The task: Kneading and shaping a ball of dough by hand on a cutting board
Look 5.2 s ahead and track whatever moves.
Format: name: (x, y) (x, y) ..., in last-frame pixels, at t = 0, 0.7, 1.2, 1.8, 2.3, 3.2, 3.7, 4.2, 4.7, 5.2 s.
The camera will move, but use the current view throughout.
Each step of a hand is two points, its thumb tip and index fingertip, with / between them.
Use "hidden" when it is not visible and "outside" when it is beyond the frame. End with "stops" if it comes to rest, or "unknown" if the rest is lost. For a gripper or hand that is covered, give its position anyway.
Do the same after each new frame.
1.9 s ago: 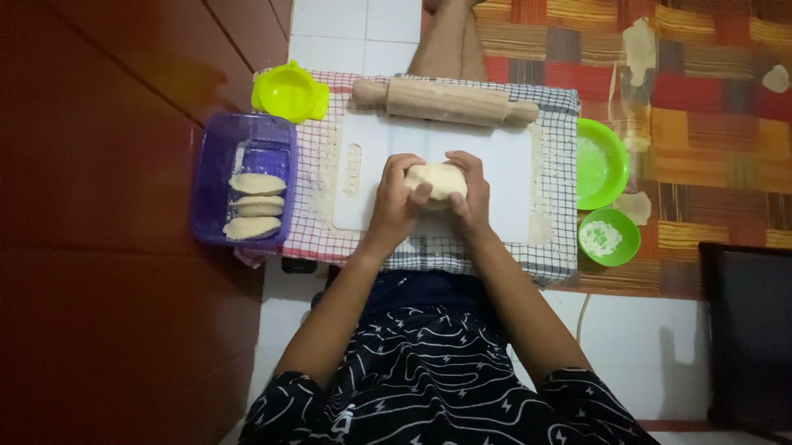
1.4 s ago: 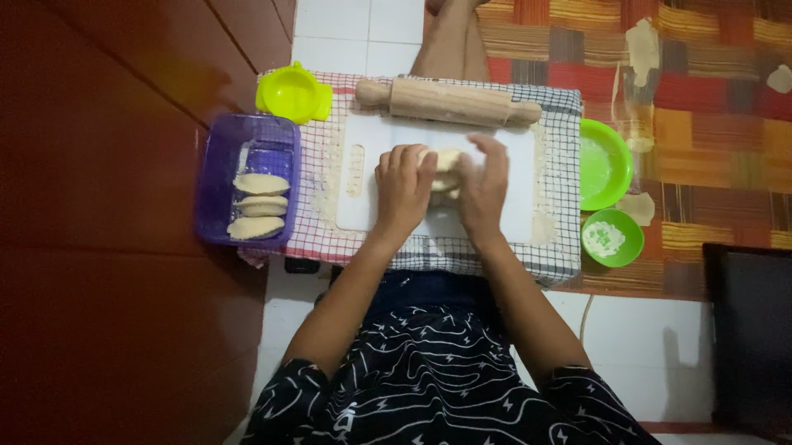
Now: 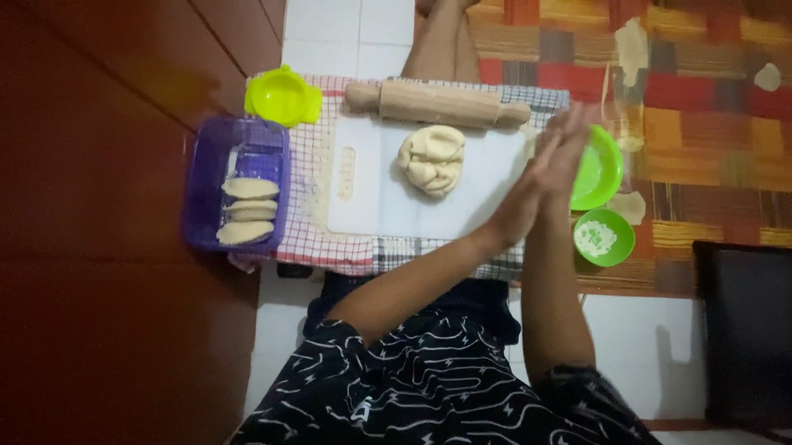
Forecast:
left hand: (552, 169)/(559, 124) (537, 123)/(544, 84) (528, 177)/(527, 151) (520, 168)/(533, 183) (528, 171)/(535, 175) (517, 160)/(520, 168) (527, 146)/(538, 164) (540, 167)/(547, 149) (537, 138)/(565, 121) (562, 199)/(556, 148)
right hand: (590, 138)/(584, 111) (552, 163)/(525, 124) (647, 166)/(627, 102) (599, 171)/(619, 107) (641, 177)/(618, 123) (613, 179)/(597, 116) (614, 175)/(600, 109) (642, 169)/(620, 107) (597, 138)/(587, 103) (627, 113)/(635, 90)

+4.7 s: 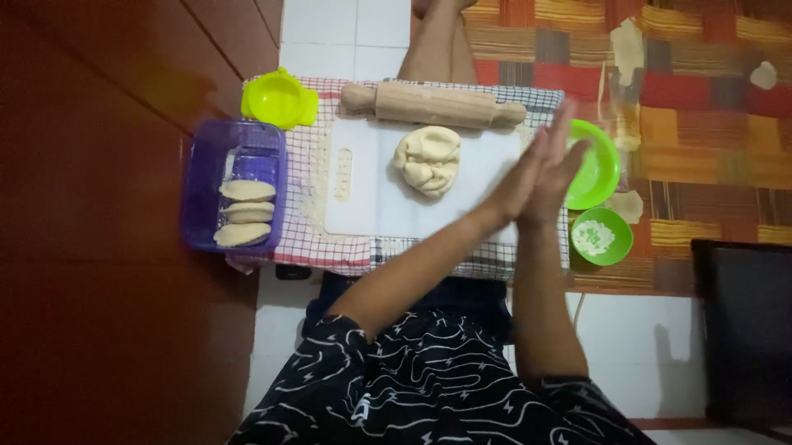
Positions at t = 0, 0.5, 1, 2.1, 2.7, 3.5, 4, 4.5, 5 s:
left hand: (538, 132)/(565, 115) (563, 192)/(557, 142) (571, 209)/(569, 145) (533, 145)/(565, 123) (564, 220)/(581, 167) (443, 148)/(436, 119) (446, 158)/(439, 128) (450, 161)/(437, 126) (422, 144)/(427, 121)
right hand: (598, 132)/(588, 98) (628, 107)/(636, 84) (637, 122)/(641, 99) (547, 151)/(535, 121) (607, 159)/(597, 129) (529, 149)/(504, 153) (523, 133)/(518, 127) (495, 146)/(505, 127) (425, 199)/(427, 121)

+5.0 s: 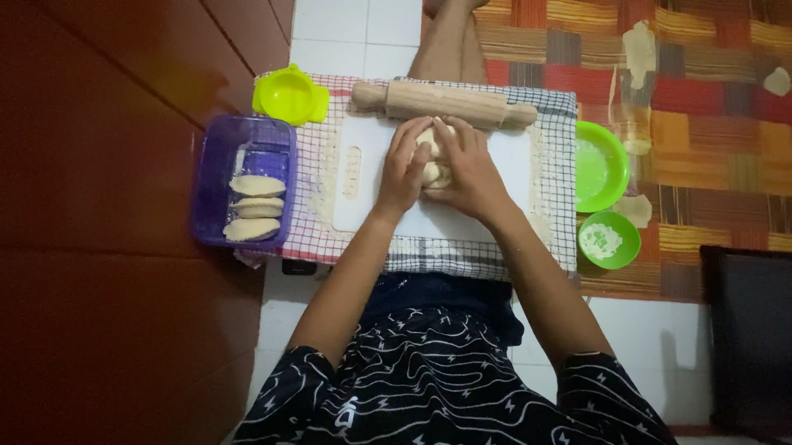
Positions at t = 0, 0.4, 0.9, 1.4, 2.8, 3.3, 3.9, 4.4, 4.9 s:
left hand: (428, 143)/(434, 120) (412, 137)/(426, 118) (420, 146)/(421, 119) (397, 128)/(411, 112) (443, 170)/(428, 110) (454, 165)/(437, 122) (411, 137)/(441, 123) (391, 134)/(443, 121) (430, 151)/(446, 128)
right hand: (430, 199)/(434, 121) (434, 180)/(445, 124) (432, 168)/(451, 119) (420, 196)/(445, 122) (436, 165)/(434, 130) (434, 169)/(441, 137) (434, 167)/(434, 135) (443, 160)/(436, 132) (436, 163)/(444, 139)

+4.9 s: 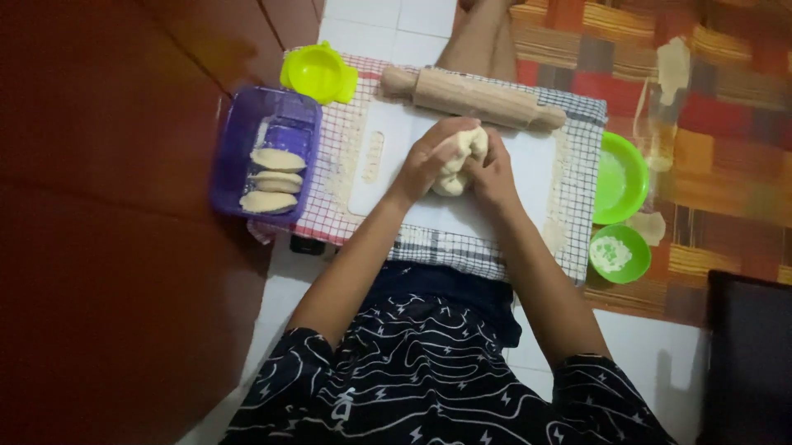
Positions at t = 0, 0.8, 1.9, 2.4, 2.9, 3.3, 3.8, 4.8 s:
large ball of pale dough: (459, 158) (462, 161) (463, 153) (465, 155) (459, 152) (464, 147) (464, 146) (461, 142)
left hand: (456, 144)/(475, 123) (476, 160)/(488, 134) (461, 181)/(445, 138) (309, 250)/(303, 254) (313, 241)/(295, 240) (316, 272)/(315, 275) (364, 245)/(356, 247) (393, 137)/(380, 142)
right hand: (459, 158)/(468, 135) (467, 158)/(470, 132) (486, 142)/(477, 116) (487, 141)/(480, 117) (470, 148)/(478, 121) (495, 137)/(484, 115) (504, 131)/(475, 117) (501, 130)/(474, 114)

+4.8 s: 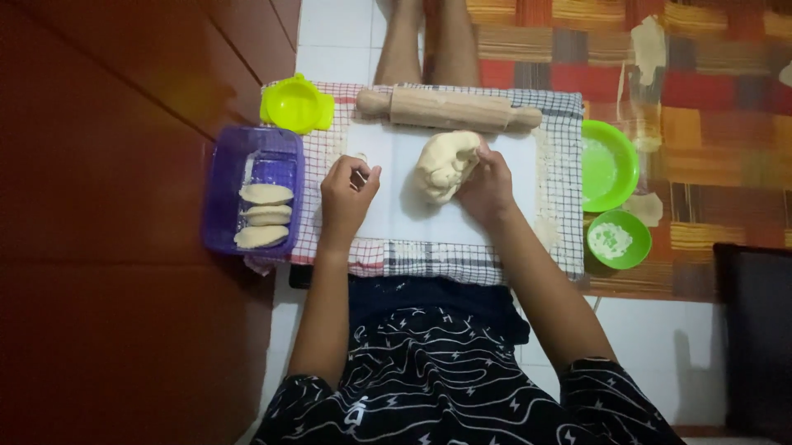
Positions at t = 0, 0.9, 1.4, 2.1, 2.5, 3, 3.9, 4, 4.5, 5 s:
left hand: (379, 169)/(367, 177) (374, 163)/(364, 174) (351, 169)/(348, 172) (353, 169)/(350, 195) (352, 168)/(343, 179) (348, 157)/(344, 180) (351, 170)/(335, 181) (350, 169)/(335, 182) (349, 169)/(335, 180) (353, 173)/(340, 185)

